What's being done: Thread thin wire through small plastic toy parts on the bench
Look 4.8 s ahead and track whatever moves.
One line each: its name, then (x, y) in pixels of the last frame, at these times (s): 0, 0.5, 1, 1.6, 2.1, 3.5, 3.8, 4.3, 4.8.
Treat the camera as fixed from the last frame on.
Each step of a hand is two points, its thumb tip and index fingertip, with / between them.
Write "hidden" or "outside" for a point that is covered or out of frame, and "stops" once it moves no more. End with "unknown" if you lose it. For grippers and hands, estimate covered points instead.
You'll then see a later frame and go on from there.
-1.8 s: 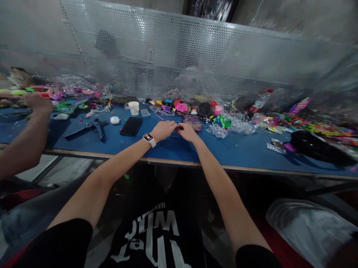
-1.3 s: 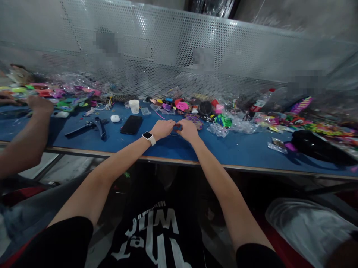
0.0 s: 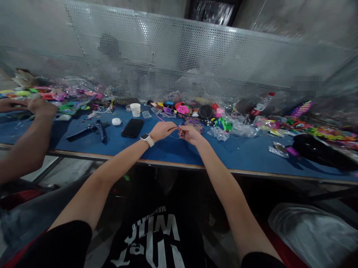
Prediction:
left hand: (175, 128)/(175, 130) (174, 126)/(175, 128) (173, 127)/(173, 130) (174, 122)/(169, 130) (175, 124)/(171, 130) (173, 122)/(168, 129) (174, 123)/(171, 128) (176, 128)/(173, 131) (173, 124)/(173, 127)
right hand: (174, 123)/(180, 129) (177, 126)/(176, 126) (173, 126)/(175, 130) (173, 128)/(173, 128) (171, 128)/(179, 123) (172, 128)/(172, 130) (171, 125)/(174, 131) (176, 128)/(177, 130) (176, 122)/(177, 124)

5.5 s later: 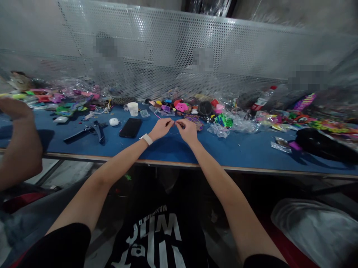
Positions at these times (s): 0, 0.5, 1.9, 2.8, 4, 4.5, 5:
thin clear wire: (174, 131) (173, 132) (173, 137) (174, 134) (170, 125) (168, 117) (163, 123)
left hand: (172, 122)/(171, 128) (172, 123)/(170, 128) (172, 127)/(172, 131) (172, 125)/(171, 128) (162, 118)/(164, 121) (158, 112)/(161, 114) (149, 108)/(152, 111)
right hand: (175, 123)/(173, 125) (172, 123)/(173, 125) (171, 130)/(176, 132) (171, 126)/(176, 130) (177, 122)/(176, 123) (181, 111)/(178, 110) (175, 122)/(173, 122)

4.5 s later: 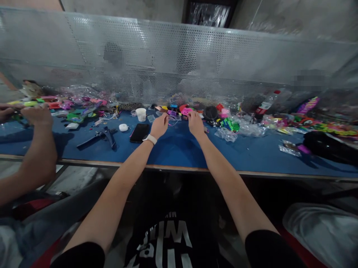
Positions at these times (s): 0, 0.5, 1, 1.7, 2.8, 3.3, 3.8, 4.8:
thin clear wire: (175, 122) (171, 128) (167, 122) (168, 122) (178, 126) stops
left hand: (167, 117)/(169, 119) (157, 114)/(160, 116) (160, 118)/(162, 119) (161, 118)/(163, 120) (162, 121)/(165, 123) (162, 121)/(165, 124) (162, 121)/(165, 124) (167, 122)/(169, 125)
right hand: (188, 116)/(185, 115) (182, 127)/(180, 127) (171, 141)/(172, 140) (169, 144)/(171, 142) (198, 121)/(198, 118) (211, 123)/(216, 119) (210, 124)/(215, 118) (208, 122)/(207, 119)

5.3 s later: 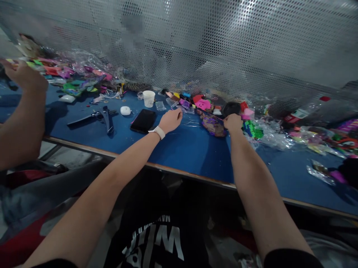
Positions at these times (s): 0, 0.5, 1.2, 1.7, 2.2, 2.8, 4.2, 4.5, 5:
thin clear wire: (190, 122) (190, 123) (188, 118) (187, 126) (187, 129) (187, 129) (187, 127) (187, 128) (186, 131)
left hand: (179, 114)/(180, 118) (178, 114)/(179, 117) (179, 116)/(182, 116) (183, 120)/(185, 121) (186, 124)/(185, 124) (182, 126)/(184, 126) (185, 119)/(185, 125) (190, 119)/(186, 123) (187, 121)/(188, 123)

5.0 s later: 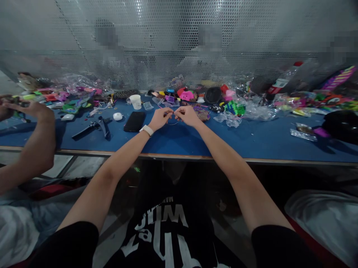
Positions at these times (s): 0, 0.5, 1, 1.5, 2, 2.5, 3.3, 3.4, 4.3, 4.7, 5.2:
left hand: (173, 113)/(174, 115) (175, 112)/(174, 112) (175, 114)/(175, 114) (176, 112)/(172, 114) (178, 111)/(173, 114) (179, 112)/(172, 115) (175, 111)/(173, 114) (176, 110)/(172, 115) (176, 108)/(172, 115) stops
right hand: (168, 112)/(175, 116) (169, 109)/(177, 115) (169, 109)/(177, 115) (172, 107)/(175, 112) (172, 106)/(174, 111) (172, 106)/(173, 110) (171, 105)/(175, 110) (171, 105)/(174, 110) (171, 108)/(170, 112) (171, 106)/(171, 111) (170, 105)/(171, 109)

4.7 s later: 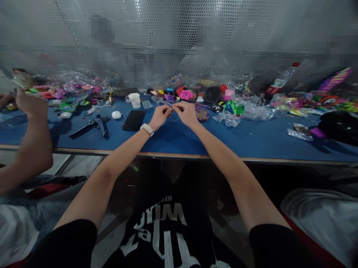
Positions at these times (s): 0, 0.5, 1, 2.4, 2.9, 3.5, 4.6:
left hand: (176, 107)/(171, 114) (176, 106)/(172, 111) (175, 109)/(174, 111) stops
right hand: (170, 105)/(170, 110) (170, 104)/(171, 108) (169, 104)/(175, 110) (170, 107)/(173, 111) (169, 108)/(175, 112) (170, 108)/(173, 108) (174, 118)/(176, 110)

